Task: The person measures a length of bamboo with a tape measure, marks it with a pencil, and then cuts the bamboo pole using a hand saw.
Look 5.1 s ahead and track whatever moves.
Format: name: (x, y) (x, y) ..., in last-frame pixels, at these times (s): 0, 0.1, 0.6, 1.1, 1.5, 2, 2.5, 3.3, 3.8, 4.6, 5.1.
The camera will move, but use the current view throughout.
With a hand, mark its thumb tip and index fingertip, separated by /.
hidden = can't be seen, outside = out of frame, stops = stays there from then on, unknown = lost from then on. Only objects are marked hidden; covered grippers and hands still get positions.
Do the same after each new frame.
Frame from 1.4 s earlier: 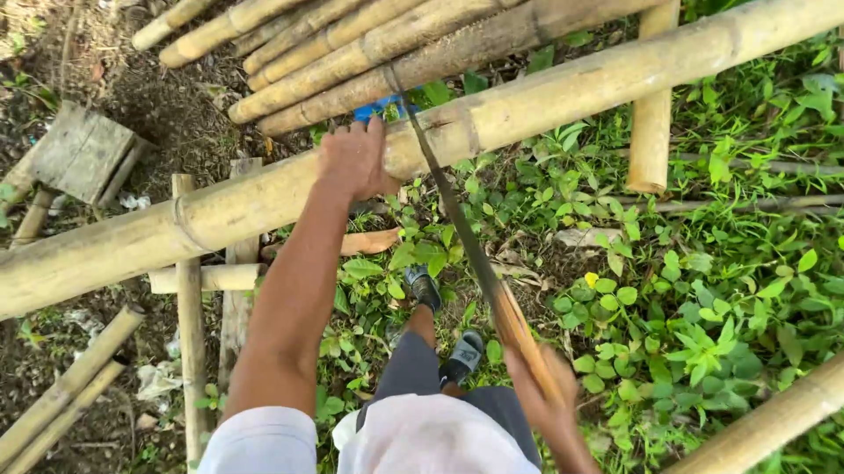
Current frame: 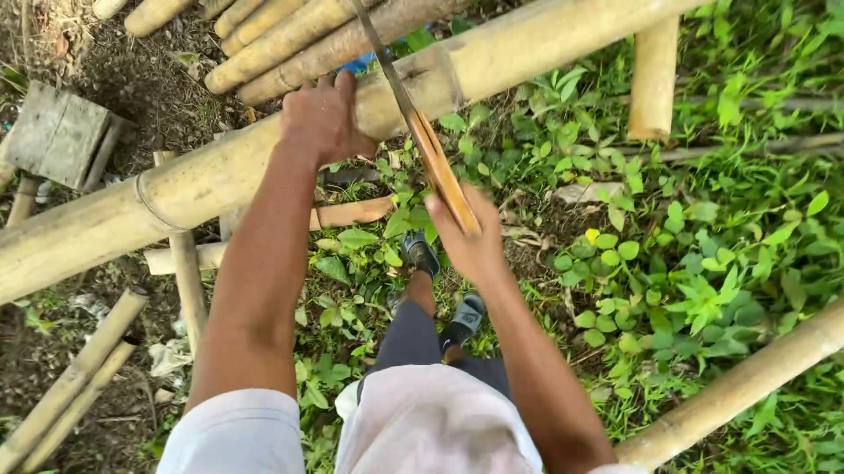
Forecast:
hand saw with wooden handle: (406, 105) (453, 206) (390, 106) (379, 94) (460, 198) (494, 255) (499, 282) (392, 77) (416, 121) (449, 168) (421, 125)
left hand: (375, 152)/(340, 81) (374, 150)/(341, 79) (364, 151)/(326, 80) (360, 153)/(323, 79) (384, 150)/(351, 83) (389, 157)/(356, 93) (381, 146)/(345, 80) (366, 140)/(328, 74) (378, 148)/(342, 77) (387, 156)/(357, 91) (386, 155)/(352, 89)
right hand: (440, 215)/(450, 223) (480, 296)/(489, 292) (432, 217)/(438, 219) (413, 200)/(421, 204) (486, 288)/(491, 282) (522, 342)/(527, 332) (530, 380)/(532, 362) (432, 196)/(438, 197) (460, 215)/(465, 211) (488, 282)/(495, 273) (462, 243)/(466, 242)

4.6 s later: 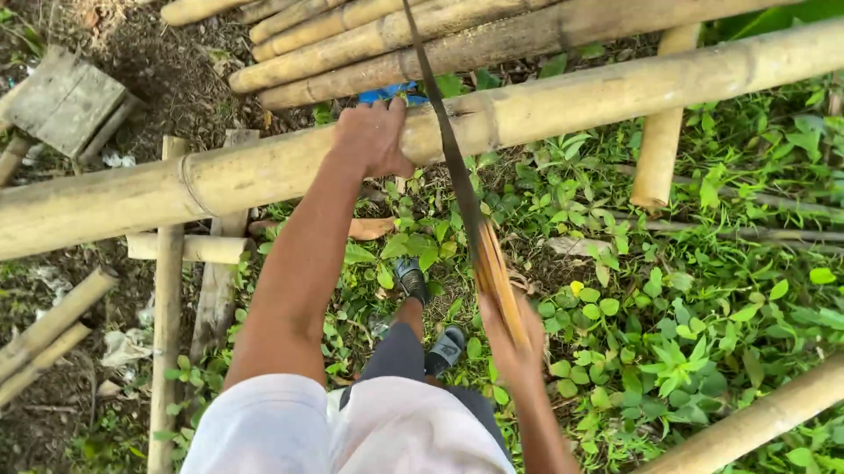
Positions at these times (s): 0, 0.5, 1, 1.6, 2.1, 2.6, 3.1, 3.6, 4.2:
hand saw with wooden handle: (466, 198) (450, 152) (442, 131) (429, 135) (433, 116) (450, 109) (452, 169) (476, 246) (469, 223)
left hand: (408, 175)/(392, 111) (407, 174)/(387, 108) (401, 172)/(382, 109) (392, 169)/(368, 104) (406, 175)/(383, 110) (412, 170)/(398, 110) (407, 180)/(392, 118) (401, 177)/(384, 110) (405, 175)/(387, 119)
right hand: (485, 311)/(492, 304) (468, 269)/(471, 269) (458, 242)/(461, 245) (456, 250)/(462, 251) (451, 219)/(455, 219) (466, 230)/(472, 235) (473, 262)/(478, 256) (492, 327)/(493, 323) (484, 310)/(491, 312)

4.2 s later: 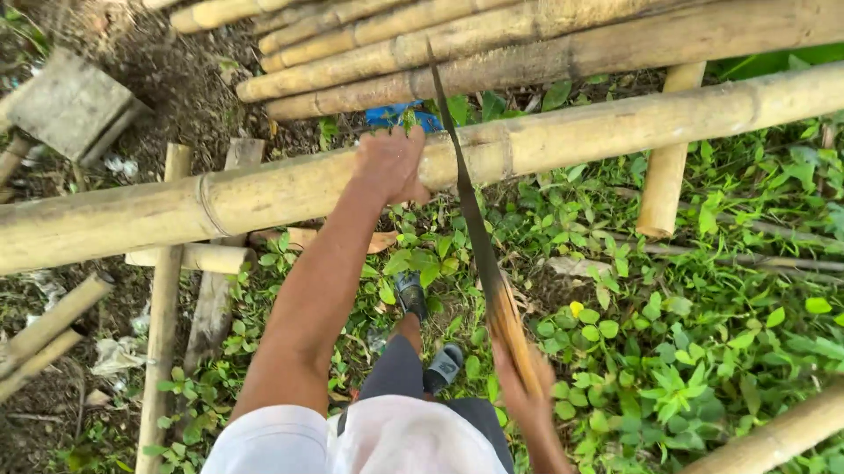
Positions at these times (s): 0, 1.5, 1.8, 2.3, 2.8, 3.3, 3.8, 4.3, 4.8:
hand saw with wooden handle: (481, 250) (499, 280) (470, 165) (465, 195) (470, 215) (492, 270) (503, 315) (501, 309) (494, 282)
right hand: (492, 339)/(499, 341) (517, 401)/(523, 392) (482, 261)/(484, 264) (487, 297)/(492, 298) (490, 312)/(494, 307) (510, 378)/(515, 367) (518, 420)/(520, 401) (517, 415)/(520, 398) (510, 391)/(514, 372)

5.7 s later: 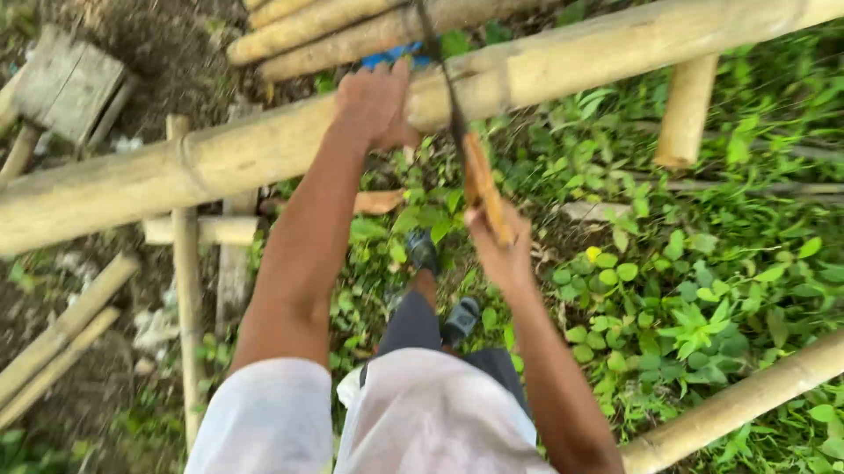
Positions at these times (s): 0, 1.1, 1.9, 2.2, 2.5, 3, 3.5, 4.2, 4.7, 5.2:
hand saw with wooden handle: (458, 121) (479, 125) (494, 221) (464, 107) (472, 107) (476, 172) (482, 196) (502, 243) (468, 140) (459, 75)
left hand: (414, 142)/(397, 83) (432, 146)/(412, 86) (423, 135)/(401, 69) (427, 136)/(403, 66) (226, 163)/(208, 176) (126, 194)/(154, 197) (128, 188)/(155, 205) (401, 140)/(385, 60) (395, 133)/(382, 60) (404, 134)/(393, 64)
right hand: (476, 228)/(480, 230) (487, 233)/(490, 237) (512, 322)/(516, 310) (483, 212)/(488, 213) (477, 203)/(484, 203) (502, 268)/(509, 266) (508, 298)/(511, 289) (518, 327)/(522, 311) (491, 250)/(491, 247) (480, 175)/(482, 177)

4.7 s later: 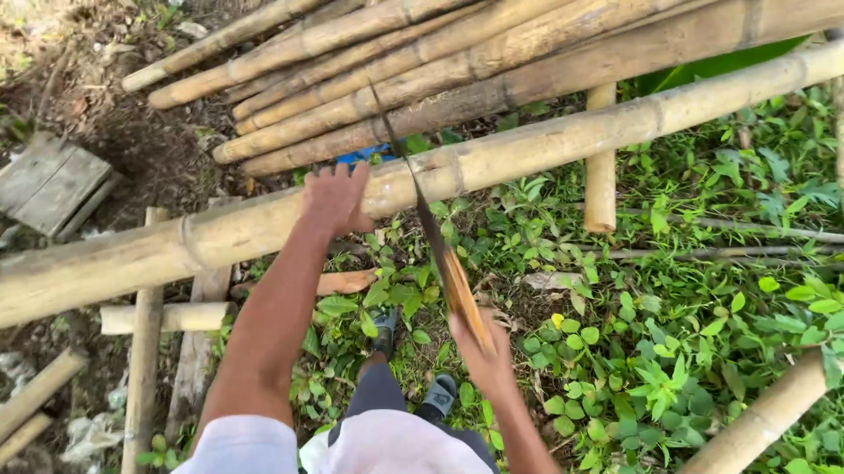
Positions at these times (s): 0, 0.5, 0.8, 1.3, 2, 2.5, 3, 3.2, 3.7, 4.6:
hand saw with wooden handle: (433, 234) (423, 183) (475, 316) (489, 332) (468, 295) (480, 320) (430, 223) (486, 339) (474, 302) (434, 213)
left hand: (370, 230)/(359, 172) (377, 230)/(368, 175) (382, 234)/(373, 178) (389, 236)/(381, 184) (385, 241)/(370, 182) (378, 231)/(367, 174) (187, 292)/(188, 292) (114, 282)/(136, 290) (111, 248)/(125, 256) (130, 280)/(141, 303)
right hand: (459, 331)/(459, 328) (445, 264)/(446, 265) (500, 400)/(500, 386) (516, 419)/(516, 400) (491, 378)/(495, 366) (509, 410)/(508, 386) (452, 312)/(455, 309) (520, 442)/(524, 403) (503, 393)/(505, 377) (456, 285)/(459, 290)

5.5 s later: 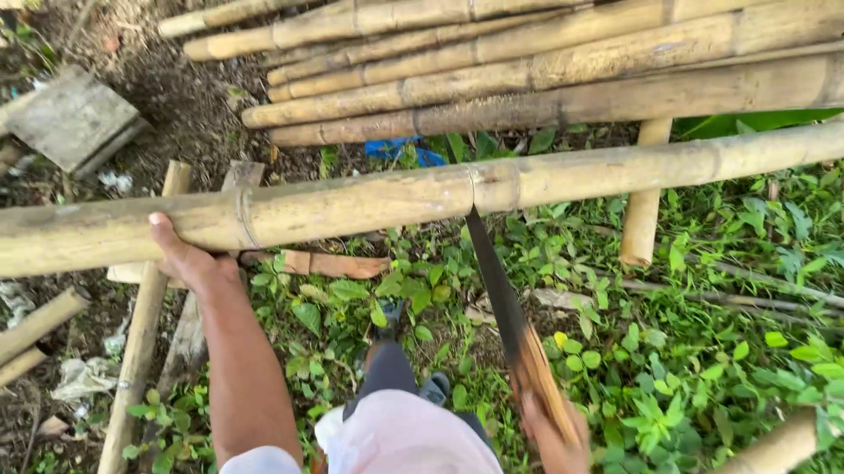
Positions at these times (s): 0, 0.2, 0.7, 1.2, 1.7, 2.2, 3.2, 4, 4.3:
hand saw with wooden handle: (502, 296) (479, 214) (478, 222) (484, 242) (484, 269) (477, 246) (516, 330) (471, 215) (510, 350)
left hand: (160, 214)/(163, 232) (155, 213)/(164, 228) (162, 233)/(163, 257) (168, 237)/(165, 259) (152, 227)/(152, 250) (150, 226)/(150, 239) (160, 207)/(160, 231) (151, 232)/(157, 254) (149, 223)/(159, 249)
right hand: (508, 361)/(509, 374) (487, 302)/(489, 310) (489, 316)/(493, 324) (502, 341)/(503, 342) (502, 356)/(503, 355) (494, 333)/(496, 329) (517, 371)/(517, 362) (477, 297)/(479, 301) (513, 415)/(514, 417)

